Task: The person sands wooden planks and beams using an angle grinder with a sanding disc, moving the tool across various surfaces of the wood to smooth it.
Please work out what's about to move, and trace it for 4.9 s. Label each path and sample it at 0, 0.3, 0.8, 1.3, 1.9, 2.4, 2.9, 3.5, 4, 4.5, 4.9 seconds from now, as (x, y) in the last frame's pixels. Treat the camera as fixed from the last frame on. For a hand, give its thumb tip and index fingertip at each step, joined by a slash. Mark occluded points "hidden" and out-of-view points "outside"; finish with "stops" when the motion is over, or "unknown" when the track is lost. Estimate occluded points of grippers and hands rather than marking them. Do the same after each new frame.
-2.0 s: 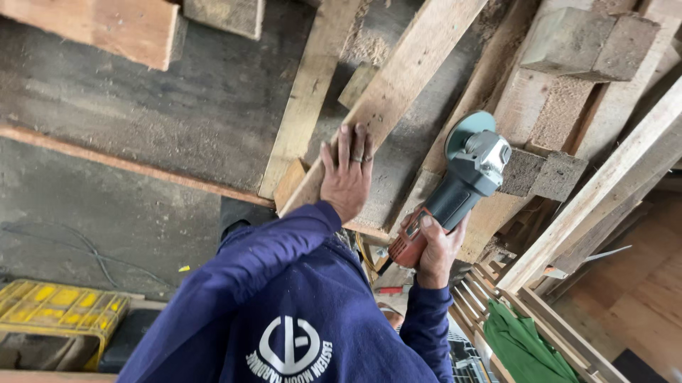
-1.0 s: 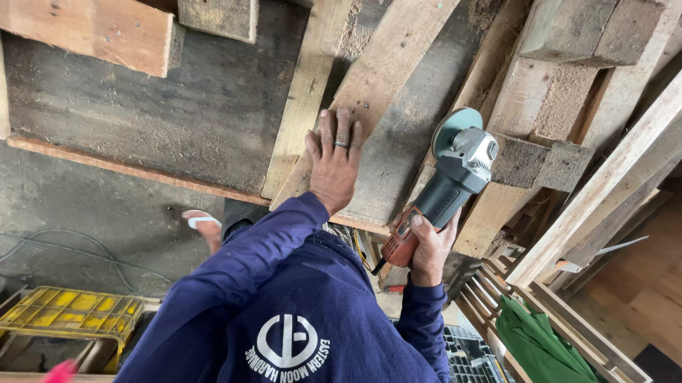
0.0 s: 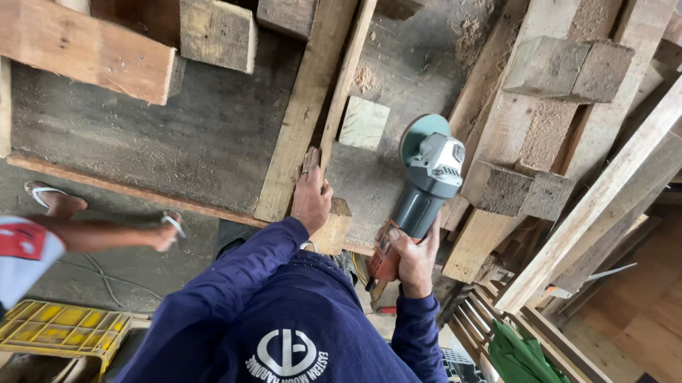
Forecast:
angle grinder with sanding disc: (422, 201) (413, 162) (430, 63) (446, 24) (435, 3) (433, 9) outside (436, 23) outside (461, 32) (458, 32)
left hand: (330, 181)/(313, 153) (386, 183)/(365, 151) (453, 75)/(450, 72) (472, 27)/(469, 36) (462, 3)/(459, 11) (461, 7)/(460, 10) (465, 7)/(467, 13) (468, 11)/(466, 15) (483, 8)/(481, 18) (492, 17)/(487, 28) (490, 31)/(484, 33)
right hand: (394, 230)/(416, 201) (388, 197)/(416, 159) (406, 100)/(435, 59) (431, 64)/(455, 11) (427, 47)/outside (426, 49)/outside (429, 47)/outside (429, 65)/(447, 7) (446, 55)/(453, 21) (449, 72)/(465, 35) (449, 72)/(464, 24)

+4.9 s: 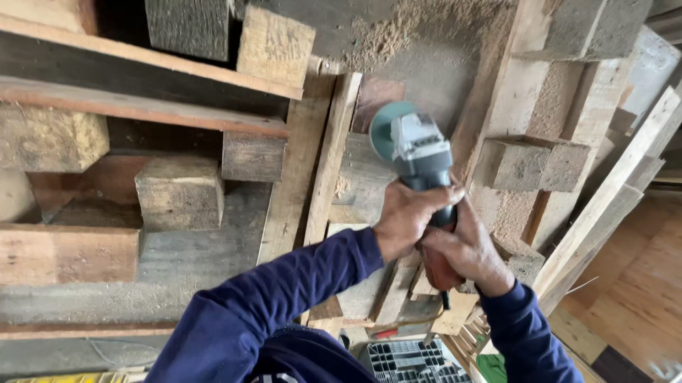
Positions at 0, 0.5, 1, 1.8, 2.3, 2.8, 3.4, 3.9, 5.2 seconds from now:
angle grinder with sanding disc: (428, 185) (414, 143) (407, 164) (418, 204) (427, 196) (438, 168) (430, 210) (438, 178) (410, 172)
left hand: (459, 190)/(453, 183) (441, 157)/(443, 155) (433, 173)/(430, 167) (441, 217)/(439, 206) (451, 206)/(448, 196) (462, 184)/(457, 172) (457, 221)/(448, 205) (464, 194)/(459, 190) (440, 180)/(435, 171)
right hand: (423, 232)/(433, 175) (413, 204)/(427, 139) (403, 219)/(418, 146) (403, 250)/(426, 187) (412, 239)/(434, 177) (421, 219)/(447, 157) (419, 256)/(437, 193) (431, 232)/(439, 183) (409, 226)/(420, 158)

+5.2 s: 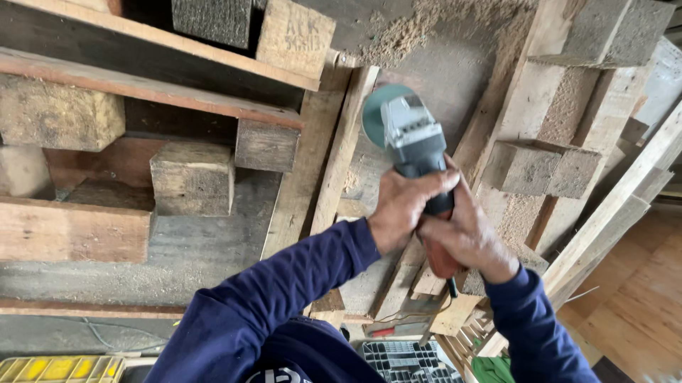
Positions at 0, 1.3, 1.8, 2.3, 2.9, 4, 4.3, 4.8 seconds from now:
angle grinder with sanding disc: (422, 170) (427, 169) (440, 256) (367, 371) outside outside outside (324, 374)
left hand: (451, 179)/(446, 170) (450, 180)/(448, 174) (458, 273)/(454, 257) outside/(377, 369) outside outside/(323, 382) outside outside/(335, 381)
right hand: (418, 224)/(432, 157) (421, 225)/(435, 172) (419, 297)/(437, 258) outside/(363, 362) outside/(327, 376) outside/(323, 371) outside/(323, 377) outside/(335, 368)

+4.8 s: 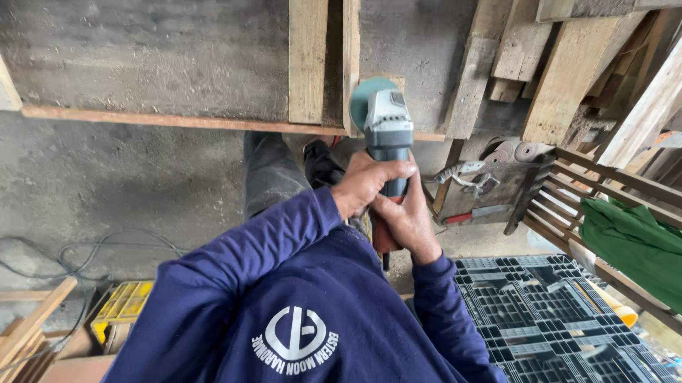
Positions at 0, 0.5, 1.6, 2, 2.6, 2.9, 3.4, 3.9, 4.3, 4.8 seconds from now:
angle grinder with sanding disc: (389, 156) (399, 181) (409, 180) (396, 176) (384, 168) (384, 186) (385, 161) (405, 206) (384, 201) (421, 190)
left hand: (406, 174)/(404, 171) (421, 186)/(419, 179) (428, 190)/(426, 185) (414, 188)/(413, 188) (403, 177)/(403, 172) (404, 189)/(401, 184) (405, 171)/(404, 169) (419, 218)/(419, 210) (401, 208)/(399, 196) (437, 202)/(436, 193)
right hand: (374, 203)/(402, 155) (385, 212)/(409, 168) (395, 220)/(416, 173) (387, 222)/(405, 170) (375, 214)/(396, 159) (375, 224)/(394, 168) (377, 210)/(396, 156) (386, 244)/(409, 194) (375, 237)/(400, 185) (401, 224)/(430, 181)

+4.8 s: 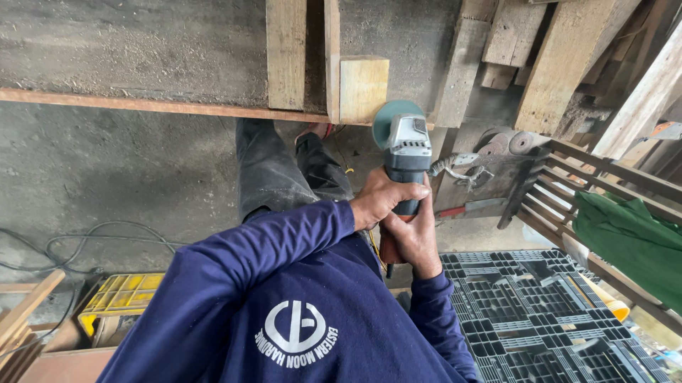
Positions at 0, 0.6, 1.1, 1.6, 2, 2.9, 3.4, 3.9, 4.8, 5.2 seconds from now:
angle grinder with sanding disc: (405, 178) (393, 183) (361, 179) (355, 163) (355, 88) (323, 24) outside outside (381, 1) (335, 76)
left hand: (421, 191)/(421, 182) (405, 197)/(407, 188) (378, 188)/(381, 181) (374, 169)/(377, 163) (377, 96)/(383, 97) (340, 37)/(344, 42) outside outside (395, 23)/(393, 26) (351, 89)/(352, 86)
right hand: (383, 213)/(416, 169) (370, 218)/(405, 172) (348, 219)/(379, 164) (341, 205)/(368, 147) (343, 139)/(367, 90) (289, 72)/(327, 34) outside (260, 9)/outside (341, 34)/(393, 4) (300, 108)/(356, 76)

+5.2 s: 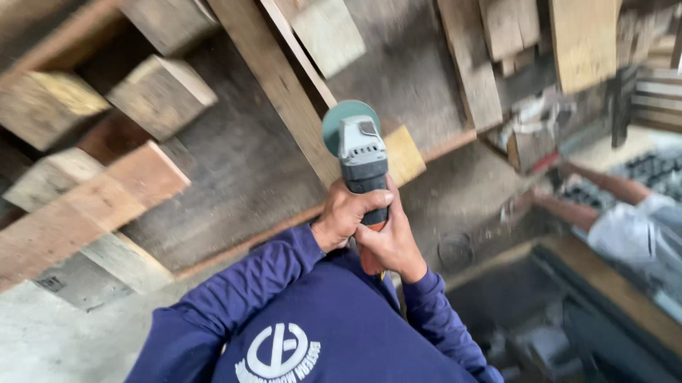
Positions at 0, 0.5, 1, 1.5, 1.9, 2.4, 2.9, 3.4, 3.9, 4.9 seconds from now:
angle grinder with sanding disc: (367, 185) (417, 210) (437, 197) (442, 201) (439, 192) (402, 256) (417, 232) (415, 234) (410, 227) (477, 249)
left hand: (384, 193)/(383, 182) (434, 221)/(432, 210) (458, 208)/(453, 200) (462, 210)/(458, 201) (460, 202)/(457, 196) (419, 270)/(417, 257) (430, 246)/(428, 241) (429, 247)/(429, 238) (424, 243)/(424, 235) (419, 296)/(411, 273)
right hand: (355, 226)/(382, 169) (405, 249)/(427, 198) (434, 242)/(445, 187) (439, 244)/(447, 190) (437, 236)/(445, 182) (388, 289)/(411, 245) (397, 266)/(424, 227) (399, 268)/(422, 225) (393, 263)/(420, 220) (456, 277)/(449, 253)

